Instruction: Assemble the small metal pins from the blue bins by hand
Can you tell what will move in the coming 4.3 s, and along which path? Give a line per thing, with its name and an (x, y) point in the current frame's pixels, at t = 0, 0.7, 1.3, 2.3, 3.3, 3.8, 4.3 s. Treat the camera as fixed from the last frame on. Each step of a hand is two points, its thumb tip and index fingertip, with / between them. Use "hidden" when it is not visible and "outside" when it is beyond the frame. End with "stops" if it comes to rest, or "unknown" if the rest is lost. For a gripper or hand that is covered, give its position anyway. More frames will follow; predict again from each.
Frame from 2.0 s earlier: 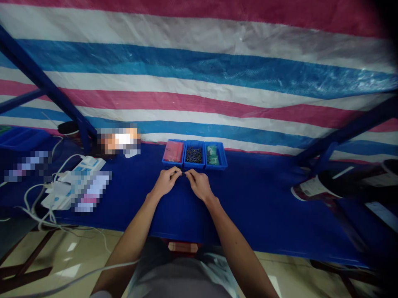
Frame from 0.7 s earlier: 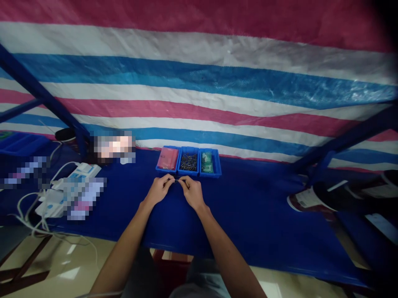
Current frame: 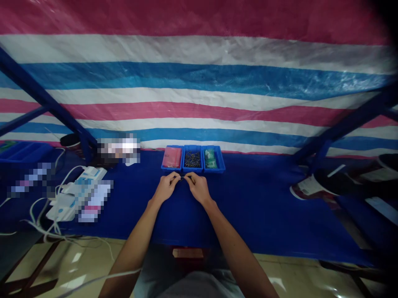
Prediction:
small dark metal pin: hidden hidden hidden hidden (194, 160) (184, 177) (179, 177)
left hand: (180, 177)/(181, 180) (180, 178)/(180, 180) (179, 177)/(180, 180) (179, 178)/(179, 183) (174, 173)/(175, 176) (171, 173)/(172, 173) (174, 176)/(175, 174)
right hand: (186, 176)/(184, 178) (186, 177)/(184, 180) (186, 178)/(185, 183) (187, 179)/(186, 182) (195, 161)/(195, 160) (186, 180)/(181, 176) (184, 182)/(180, 183)

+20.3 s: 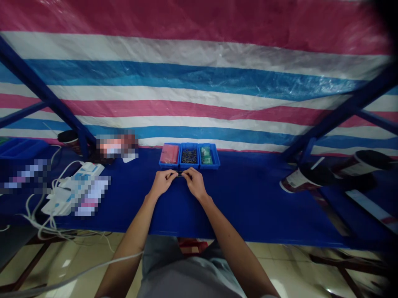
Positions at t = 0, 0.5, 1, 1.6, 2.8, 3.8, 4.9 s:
small dark metal pin: hidden (192, 156) (181, 176) stops
right hand: (183, 172)/(181, 176) (193, 160)/(192, 155) (184, 176)/(183, 174) (185, 177)/(184, 178) (182, 177)/(179, 177) (183, 174)/(180, 172) (182, 174)/(179, 173)

